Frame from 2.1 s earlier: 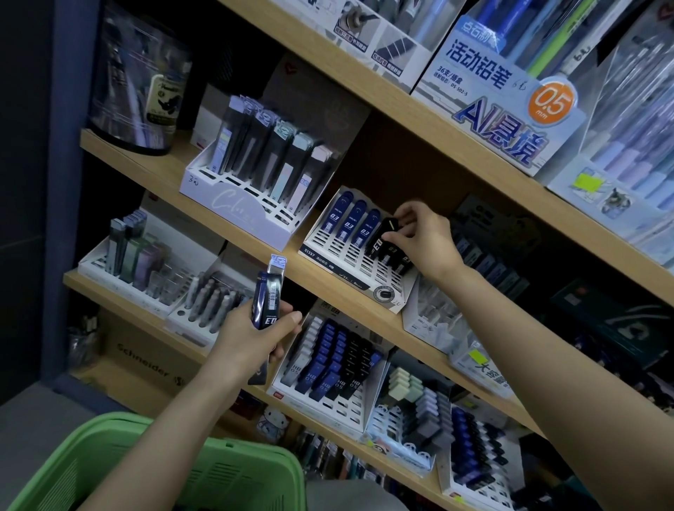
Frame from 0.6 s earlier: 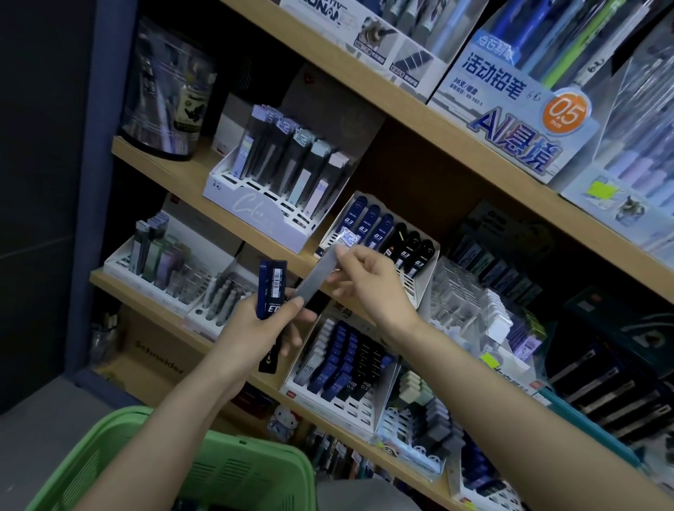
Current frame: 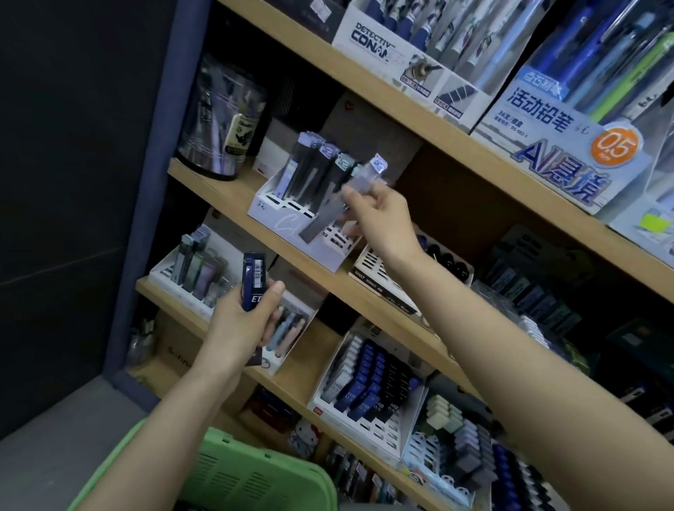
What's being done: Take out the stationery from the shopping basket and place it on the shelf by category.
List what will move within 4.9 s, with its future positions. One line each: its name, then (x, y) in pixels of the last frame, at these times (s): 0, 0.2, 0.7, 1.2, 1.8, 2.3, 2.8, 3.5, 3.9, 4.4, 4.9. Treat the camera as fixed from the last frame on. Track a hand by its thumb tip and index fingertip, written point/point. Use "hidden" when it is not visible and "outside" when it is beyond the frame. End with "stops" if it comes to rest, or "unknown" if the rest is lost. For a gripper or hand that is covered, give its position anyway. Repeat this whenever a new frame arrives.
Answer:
clear lead tube with lavender cap: (342, 199) (325, 181) (316, 155) (307, 172) stops
black pencil lead case: hidden hidden hidden hidden hidden hidden hidden (286, 282) (293, 291) (334, 334) (459, 263)
blue pencil lead case: (253, 282) (236, 274) (213, 260) (212, 257) (220, 266) (227, 271) (237, 277) (250, 290) (244, 286) (298, 321) (308, 318)
black pencil lead case: (255, 353) (240, 346) (224, 333) (223, 331) (229, 337) (233, 344) (236, 350) (243, 361) (249, 350) (276, 368) (299, 385)
left hand: (280, 282)/(274, 300) (264, 271)/(259, 293) (242, 257)/(242, 267) (241, 255)/(240, 263) (249, 265)/(250, 275) (254, 270)/(254, 277) (263, 276)/(260, 294) (279, 288)/(278, 319) (276, 286)/(298, 306) (323, 331)/(325, 332) (324, 322)/(335, 330)
right hand: (347, 191)/(343, 200) (325, 171)/(319, 170) (311, 146)/(318, 168) (299, 172)/(311, 189) (301, 182)/(312, 198) (302, 175)/(312, 195) (306, 190)/(320, 205) (298, 254)/(292, 259) (319, 303)/(319, 288) (329, 354)/(327, 333) (463, 251)/(468, 240)

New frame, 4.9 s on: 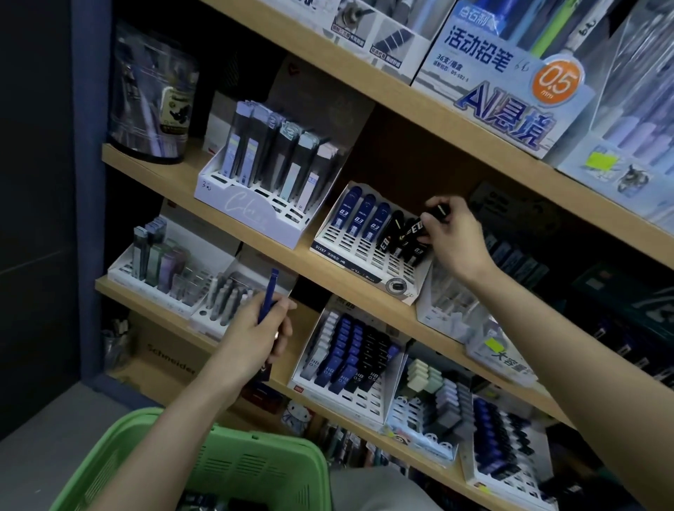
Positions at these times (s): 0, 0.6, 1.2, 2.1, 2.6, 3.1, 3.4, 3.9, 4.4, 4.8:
black pencil lead case: (419, 225) (409, 240) stops
blue pencil lead case: (268, 298) (274, 304) (275, 305) (307, 310) (319, 290) (356, 204) (352, 211) (345, 218) (344, 215) (346, 210)
black pencil lead case: (264, 366) hidden hidden hidden (269, 328) (263, 330) (265, 328) (269, 329) (275, 321) (301, 313)
left hand: (285, 300)/(297, 308) (291, 305)/(303, 313) (292, 308)/(303, 315) (316, 323)/(311, 311) (299, 298)/(304, 302) (271, 299)/(273, 292) (274, 299)/(277, 294) (277, 300)/(279, 297) (279, 300)/(284, 300) (314, 321)/(312, 302)
right hand: (423, 213)/(427, 202) (407, 237)/(406, 231) (407, 235)/(414, 228) (317, 305)/(313, 291) (327, 283)/(325, 272) (361, 189)/(360, 181) (357, 196)/(354, 189) (343, 207)/(339, 199) (340, 201)/(340, 183) (306, 296)/(305, 303)

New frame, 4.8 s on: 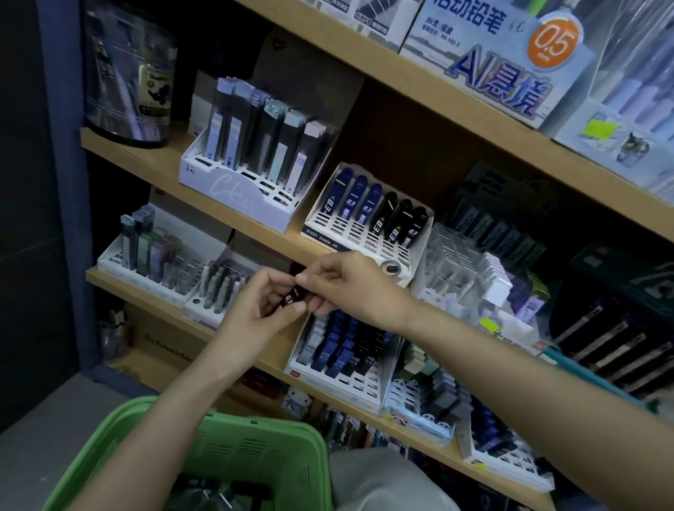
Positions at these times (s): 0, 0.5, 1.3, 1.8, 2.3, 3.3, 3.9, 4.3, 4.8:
black pencil lead case: (292, 298) (359, 300) (428, 223) (418, 231) stops
left hand: (305, 306)/(303, 286) (348, 311)/(352, 303) (411, 261)/(408, 242) (397, 273)/(400, 250) (373, 264)/(375, 237) outside outside unknown
right hand: (295, 280)/(296, 288) (377, 297)/(375, 290) (440, 207)/(438, 203) (423, 215)/(420, 209) (416, 222)/(415, 216) (260, 429)/(262, 427) unknown

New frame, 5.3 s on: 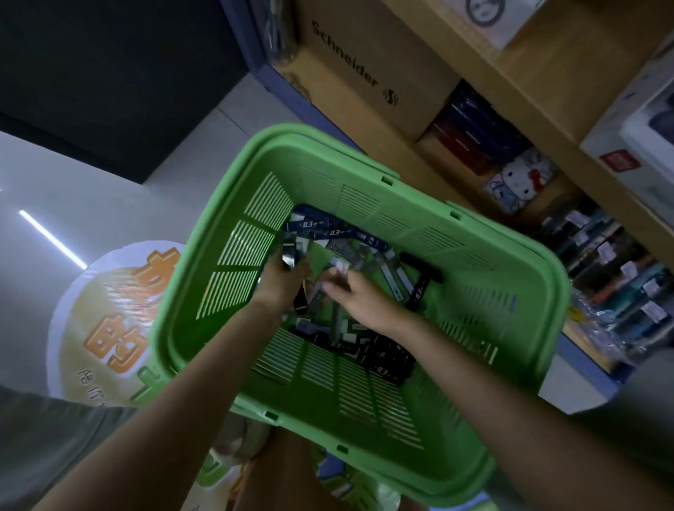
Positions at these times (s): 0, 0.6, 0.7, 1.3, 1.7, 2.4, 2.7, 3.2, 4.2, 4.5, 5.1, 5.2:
clear lead tube with pink cap: (329, 282) (321, 292) (310, 286) (307, 276) (304, 277) (284, 326) (382, 395) hidden hidden hidden hidden hidden
clear lead case with white cap: hidden hidden hidden hidden (345, 298) (372, 311) (487, 401) hidden hidden hidden hidden hidden
black pencil lead case: hidden hidden hidden (328, 339) (338, 306) (336, 314) hidden hidden hidden hidden hidden hidden
black pencil lead case: (302, 293) (303, 286) (295, 275) (291, 268) (284, 270) (228, 296) (315, 348) hidden hidden hidden hidden hidden
left hand: (307, 257)/(305, 258) (328, 282)/(335, 282) (313, 268)/(325, 273) (307, 260)/(320, 259) (300, 263)/(315, 264) (318, 293)/(310, 311) (474, 330)/(457, 319) unknown
right hand: (322, 284)/(317, 285) (327, 259)/(326, 269) (340, 265)/(336, 278) (336, 349)/(341, 344) (334, 305)/(336, 292) (341, 304)/(329, 276) (423, 370)/(421, 365) unknown

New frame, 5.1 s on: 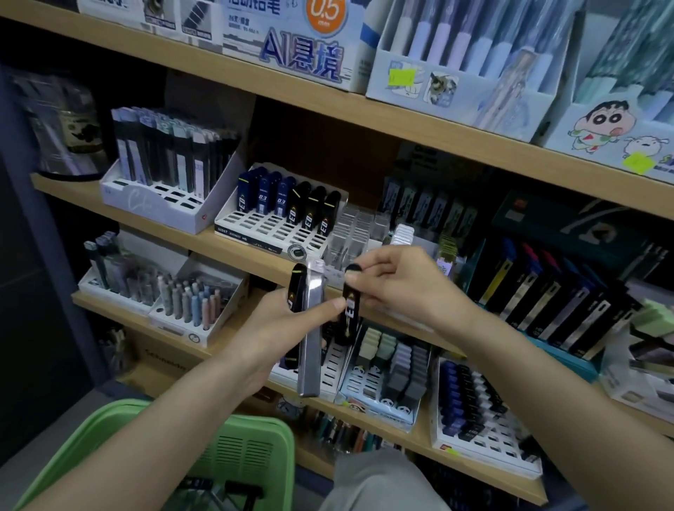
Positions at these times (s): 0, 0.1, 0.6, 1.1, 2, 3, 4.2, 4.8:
clear lead tube with pink cap: (312, 328) (288, 317) (192, 303) (193, 295) (217, 290) (224, 214) (195, 168) (193, 168)
black pencil lead case: (350, 305) (343, 265) (290, 203) stops
clear lead case with white cap: hidden hidden hidden hidden hidden (181, 250) (112, 255) (112, 267)
black pencil lead case: (295, 306) (270, 299) (176, 291) (178, 283) (202, 277) (170, 270) (99, 271) (91, 269)
left hand: (345, 300)/(345, 296) (316, 287)/(318, 289) (211, 262)/(218, 282) (213, 257)/(218, 277) (242, 253)/(235, 270) (196, 234)/(201, 251) (127, 240)/(128, 266) (111, 230)/(130, 243)
right hand: (342, 274)/(344, 273) (343, 238)/(348, 236) (287, 181)/(292, 174) (294, 200)/(295, 192) (292, 192)/(291, 183) (221, 227)/(222, 232) (186, 189)/(203, 198) (141, 221)/(150, 217)

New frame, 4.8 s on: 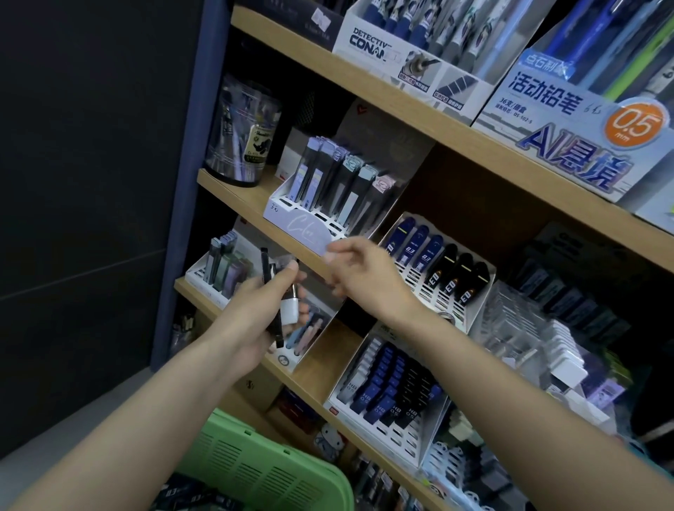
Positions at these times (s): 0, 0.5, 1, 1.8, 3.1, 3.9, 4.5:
clear lead case with white cap: (289, 295) (338, 275) (562, 331) (564, 382) hidden hidden hidden
black pencil lead case: (270, 292) (296, 302) (416, 341) (481, 390) (495, 301) (464, 279) (462, 279)
black pencil lead case: hidden hidden hidden (481, 430) (407, 348) (392, 326) (396, 328)
left hand: (298, 259)/(309, 276) (326, 273)/(337, 280) (439, 333)/(435, 353) (506, 368)/(502, 391) (421, 335)/(421, 352) (401, 314)/(399, 335) (403, 315)/(411, 327)
right hand: (324, 256)/(325, 251) (332, 288)/(330, 290) (580, 325)/(588, 319) (574, 364)/(563, 353) (513, 295)/(511, 289) (474, 267)/(467, 259) (465, 265)/(464, 262)

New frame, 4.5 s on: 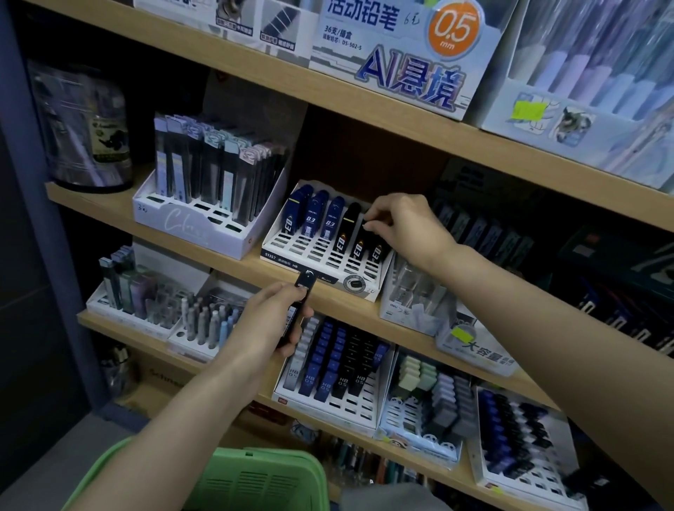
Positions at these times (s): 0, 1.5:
black pencil lead case: (296, 306) (385, 242)
left hand: (302, 290)/(309, 301) (365, 285)/(370, 265)
right hand: (365, 221)/(365, 219) (387, 223)/(385, 216)

